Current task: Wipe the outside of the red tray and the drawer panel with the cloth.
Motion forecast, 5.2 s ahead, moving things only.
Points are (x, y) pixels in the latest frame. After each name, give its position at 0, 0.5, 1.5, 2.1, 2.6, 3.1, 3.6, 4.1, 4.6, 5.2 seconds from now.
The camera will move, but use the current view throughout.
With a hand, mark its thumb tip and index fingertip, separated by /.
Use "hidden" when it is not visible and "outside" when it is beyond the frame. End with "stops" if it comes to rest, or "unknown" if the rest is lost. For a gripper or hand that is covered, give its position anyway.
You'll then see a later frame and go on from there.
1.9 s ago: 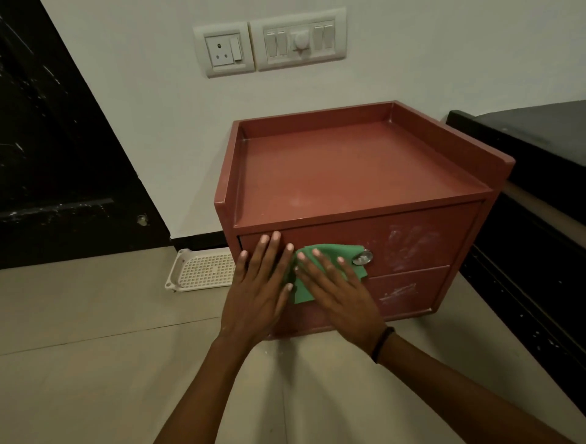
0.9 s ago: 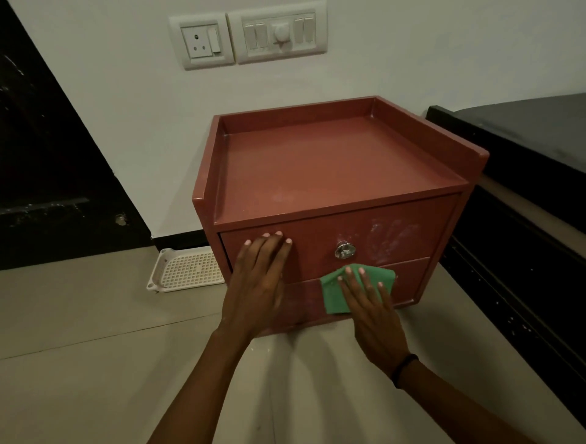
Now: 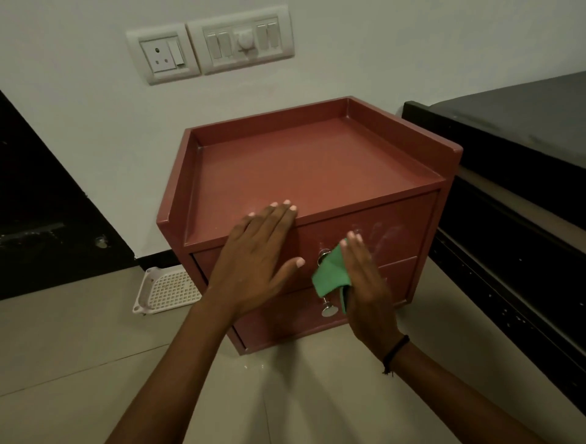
green cleaning cloth: (335, 273) (342, 267) (317, 247) (379, 242) (251, 312) (337, 245) (361, 252) (254, 301) (383, 250) (326, 264)
left hand: (300, 254)/(289, 206) (287, 245)/(290, 204) (283, 249)/(290, 205) (282, 248)/(288, 205) (280, 249)/(288, 205) (283, 244)/(289, 205) (284, 242)/(289, 205) (282, 249)/(288, 205) stops
right hand: (347, 274)/(347, 241) (359, 279)/(344, 258) (318, 271)/(307, 236) (383, 265)/(390, 233) (280, 312)/(264, 293) (343, 262)/(325, 240) (364, 269)/(354, 243) (274, 297)/(251, 292) (404, 280)/(388, 246) (330, 270)/(313, 256)

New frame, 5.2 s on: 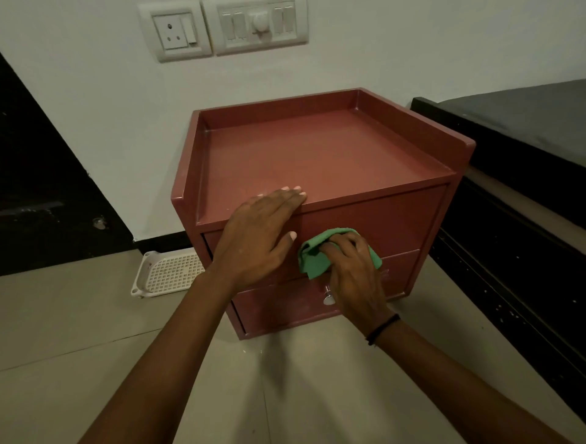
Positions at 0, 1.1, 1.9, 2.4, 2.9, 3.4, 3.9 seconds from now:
green cleaning cloth: (333, 251) (277, 271) (314, 328) (361, 340) (371, 290) (369, 279) (375, 283)
left hand: (292, 231)/(300, 190) (291, 231)/(294, 191) (284, 268)/(298, 232) (304, 244)/(326, 208) (309, 268)/(340, 243) (302, 269)/(340, 242) (299, 277)/(341, 242)
right hand: (338, 257)/(321, 243) (257, 299)/(242, 282) (341, 359)/(328, 330) (373, 344)/(367, 329) (373, 291)/(381, 280) (357, 291)/(370, 281) (357, 296)/(370, 283)

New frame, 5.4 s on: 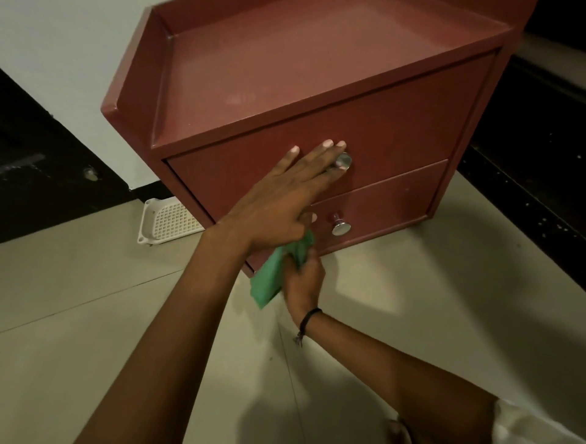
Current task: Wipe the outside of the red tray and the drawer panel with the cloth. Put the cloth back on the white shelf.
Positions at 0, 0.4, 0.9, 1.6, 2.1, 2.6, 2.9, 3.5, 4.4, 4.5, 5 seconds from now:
green cleaning cloth: (279, 268) (292, 255) (312, 239) (290, 260) (402, 237) (335, 244) (387, 209) (351, 204) (344, 153) (342, 113) hidden
left hand: (312, 215)/(345, 157) (309, 211)/(344, 157) (300, 208)/(342, 156) (304, 208)/(343, 155) (309, 209)/(343, 159) (309, 207)/(346, 158) (318, 216)/(350, 166) (333, 217)/(354, 165) (343, 113)/(318, 70) (333, 64)/(299, 28) unknown
right hand: (290, 260)/(293, 248) (288, 265)/(298, 243) (311, 251)/(328, 228) (295, 285)/(283, 277) (394, 246)/(391, 237) (351, 244)/(352, 229) (401, 203)/(401, 192) (343, 221)/(341, 194) (347, 120)/(330, 98) (337, 81)/(311, 60) unknown

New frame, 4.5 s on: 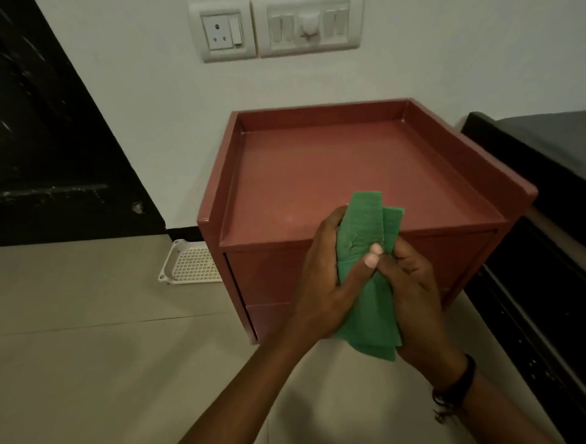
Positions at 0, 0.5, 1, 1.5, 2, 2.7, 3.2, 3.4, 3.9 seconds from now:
green cleaning cloth: (370, 275) outside hidden hidden hidden outside (149, 158) (177, 212) (205, 253)
left hand: (370, 246)/(350, 206) outside unknown
right hand: (370, 249)/(355, 231) outside unknown

